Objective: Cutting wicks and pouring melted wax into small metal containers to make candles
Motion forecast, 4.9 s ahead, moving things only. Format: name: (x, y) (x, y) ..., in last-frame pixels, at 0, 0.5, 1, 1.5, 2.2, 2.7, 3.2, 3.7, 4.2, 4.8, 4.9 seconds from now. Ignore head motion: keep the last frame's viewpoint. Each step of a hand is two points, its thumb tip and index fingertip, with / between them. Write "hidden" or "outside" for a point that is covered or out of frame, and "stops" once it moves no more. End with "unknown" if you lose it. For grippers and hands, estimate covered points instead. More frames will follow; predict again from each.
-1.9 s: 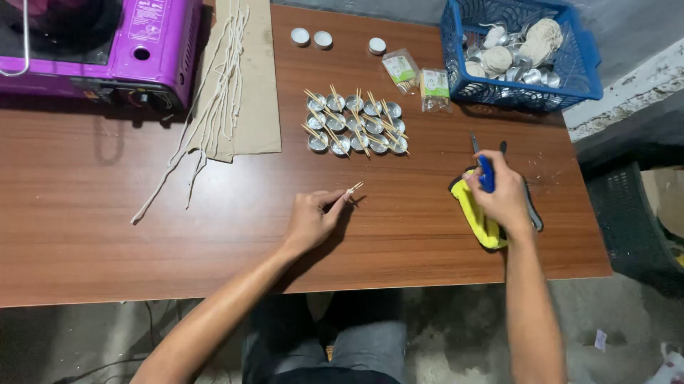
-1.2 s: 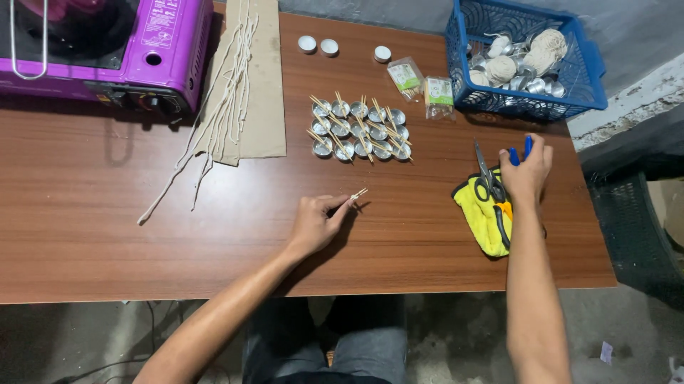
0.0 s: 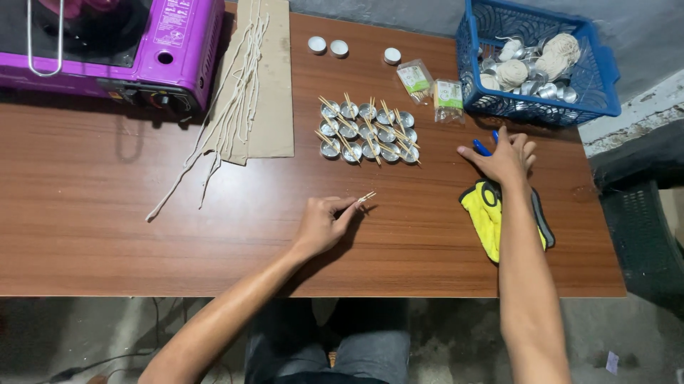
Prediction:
blue-handled cutters: (488, 146) (501, 159) stops
toothpick pair with wick: (363, 199) (369, 206) (368, 206) (369, 206) (369, 210) (369, 210) (370, 212) (368, 211) (367, 207) (366, 214) (366, 216)
orange and black needle-nose pliers: (512, 216) (512, 216) (512, 216) (512, 216) (512, 216) (512, 216) (512, 216) (513, 218) (528, 229) (453, 222) (442, 220)
left hand: (360, 206)/(366, 203) (364, 209)/(370, 208) (363, 208)/(370, 210) (363, 210)/(370, 205) (363, 213)/(369, 217) (364, 213)/(370, 213) (363, 216)/(367, 212) (361, 214)/(365, 211) (362, 210)/(366, 211) (356, 217)/(364, 214) (356, 218)/(364, 217)
right hand: (455, 149)/(503, 128) (380, 193)/(375, 186) (373, 207)/(369, 203) (375, 214)/(370, 203) (372, 212)/(373, 208) (371, 217)/(371, 207) (445, 187)/(451, 180) (507, 229)/(525, 227) (529, 238)/(534, 242) (456, 232)/(447, 239) (440, 232)/(442, 234)

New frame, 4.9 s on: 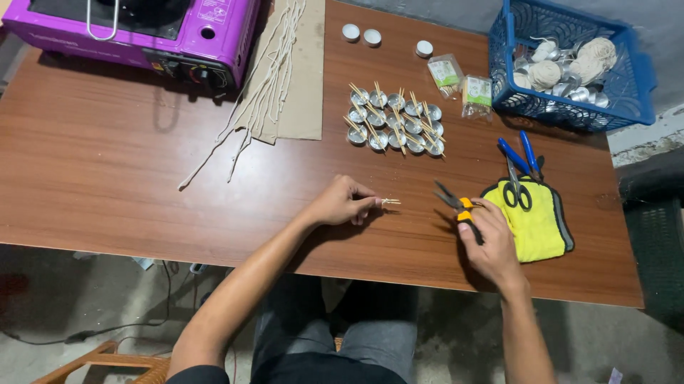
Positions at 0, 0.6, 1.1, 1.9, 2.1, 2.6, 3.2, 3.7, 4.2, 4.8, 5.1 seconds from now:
orange and black needle-nose pliers: (464, 209) (431, 207) (431, 209) (432, 212) (432, 213) (433, 215) (435, 215) stops
left hand: (377, 203)/(384, 202) (378, 203)/(384, 199) (380, 205)/(386, 202) (381, 208)/(387, 208) (381, 209)/(388, 207) (380, 210)/(388, 211) (381, 211)/(388, 219) (382, 213)/(390, 219) (383, 214)/(391, 217) (385, 213)/(393, 213) (385, 211)/(394, 209)
right hand: (459, 222)/(460, 226) (422, 221)/(442, 220) (421, 224)/(442, 223) (418, 229)/(441, 212) (416, 228)/(434, 196) (416, 224)/(433, 203) (420, 221)/(439, 206) (421, 222)/(439, 207) (423, 221)/(440, 207) (421, 226)/(442, 207) (424, 223)/(449, 204)

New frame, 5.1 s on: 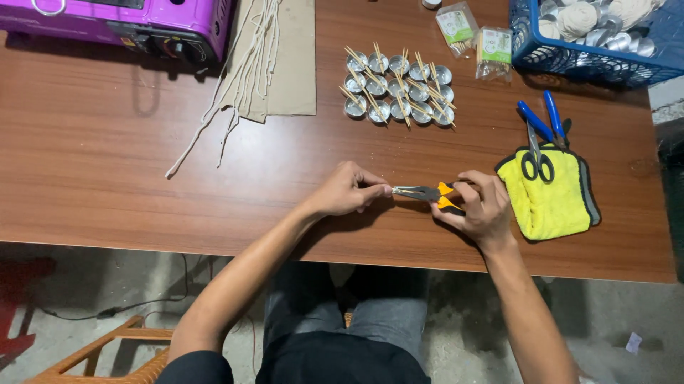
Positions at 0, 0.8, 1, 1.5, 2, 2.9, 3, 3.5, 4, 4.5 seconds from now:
toothpick pair with wick: (395, 190) (392, 169) (387, 163) (387, 163) (387, 167) (386, 167) (387, 166) (384, 158) (383, 157) (376, 155)
orange and black needle-nose pliers: (444, 195) (453, 184) (437, 196) (409, 197) (409, 198) (409, 198) (410, 197) (418, 197) (536, 172) (531, 160)
left hand: (386, 193)/(395, 190) (382, 174)/(391, 165) (378, 169)/(386, 160) (378, 168)/(385, 160) (381, 171)/(387, 165) (380, 170)/(388, 166) (380, 170)/(387, 165) (373, 163)/(381, 158) (372, 165)/(378, 159) (366, 159)/(372, 157)
right hand: (429, 204)/(456, 182) (441, 192)/(455, 203) (436, 204)/(423, 213) (413, 202)/(405, 221) (411, 206)/(415, 214) (404, 222)/(398, 217) (406, 220)/(400, 215) (425, 224)/(406, 204) (523, 183)/(548, 164) (515, 166)/(536, 153)

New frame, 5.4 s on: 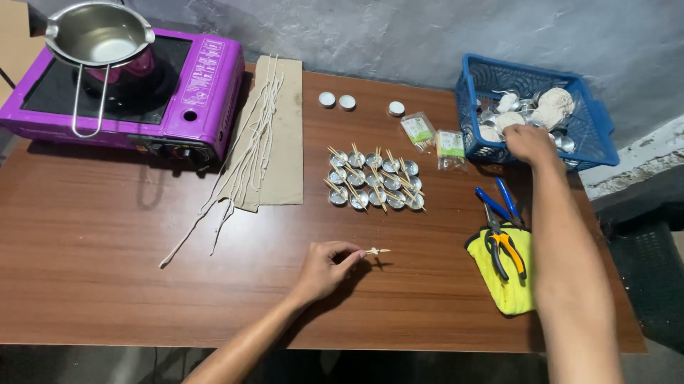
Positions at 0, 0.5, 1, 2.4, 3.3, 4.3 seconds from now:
toothpick pair with wick: (374, 252) (373, 250) (362, 238) (394, 228) (414, 214) (414, 212)
small metal tealight cup: hidden hidden (402, 227) (394, 232) (414, 218) (414, 215)
left hand: (365, 253)/(366, 252) (363, 253)/(365, 251) (350, 241)/(350, 247) (352, 239)/(353, 247) (351, 240)/(353, 246) (341, 245)/(337, 264)
right hand: (507, 129)/(509, 137) (507, 126)/(513, 136) (404, 237)/(406, 235) (402, 245)/(408, 229) (406, 229)/(423, 217) (433, 220)/(436, 221)

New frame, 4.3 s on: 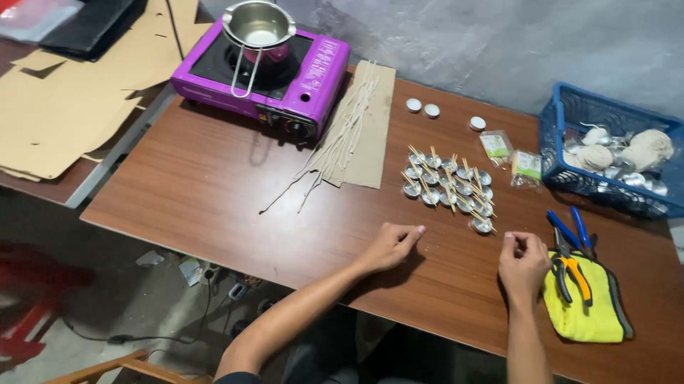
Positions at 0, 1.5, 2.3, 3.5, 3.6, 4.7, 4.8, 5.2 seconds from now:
steel pouring pot with wire handle: (259, 26) (275, 28) (275, 27) outside outside (488, 124) (494, 129) (502, 136)
left hand: (421, 232)/(413, 248) (246, 67)/(271, 80) (252, 64)/(276, 79) (266, 32)/(290, 59) (282, 31)/(304, 62) (458, 162)/(470, 191) (463, 166)/(476, 195) (482, 184)/(495, 209)
right hand: (509, 235)/(512, 237) (507, 241)/(511, 250) (505, 242)/(509, 251) (516, 236)/(520, 248) (521, 235)/(522, 246) (472, 160)/(467, 163) (474, 167)/(470, 165) (488, 180)/(487, 171)

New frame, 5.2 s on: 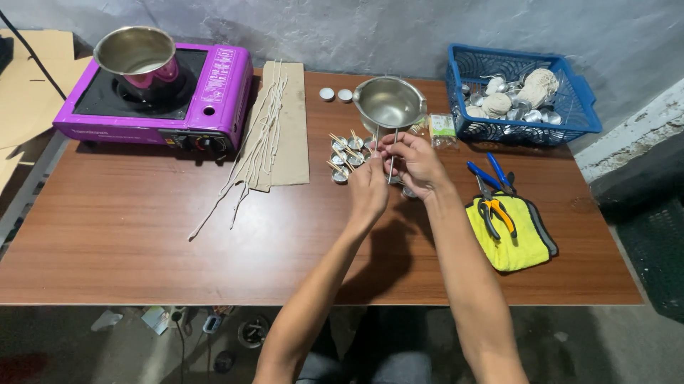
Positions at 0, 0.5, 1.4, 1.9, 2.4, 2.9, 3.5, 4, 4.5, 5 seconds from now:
steel pouring pot with wire handle: (389, 103) (401, 108) (446, 143) (445, 146) (444, 145) stops
left hand: (375, 153)/(395, 173) (345, 205)/(361, 215) (300, 260)/(293, 274) stops
right hand: (385, 147)/(383, 140) (412, 150)/(407, 146) (461, 181)/(454, 181) (445, 183)/(445, 181) (441, 179)/(444, 177) (441, 177)/(445, 174) stops

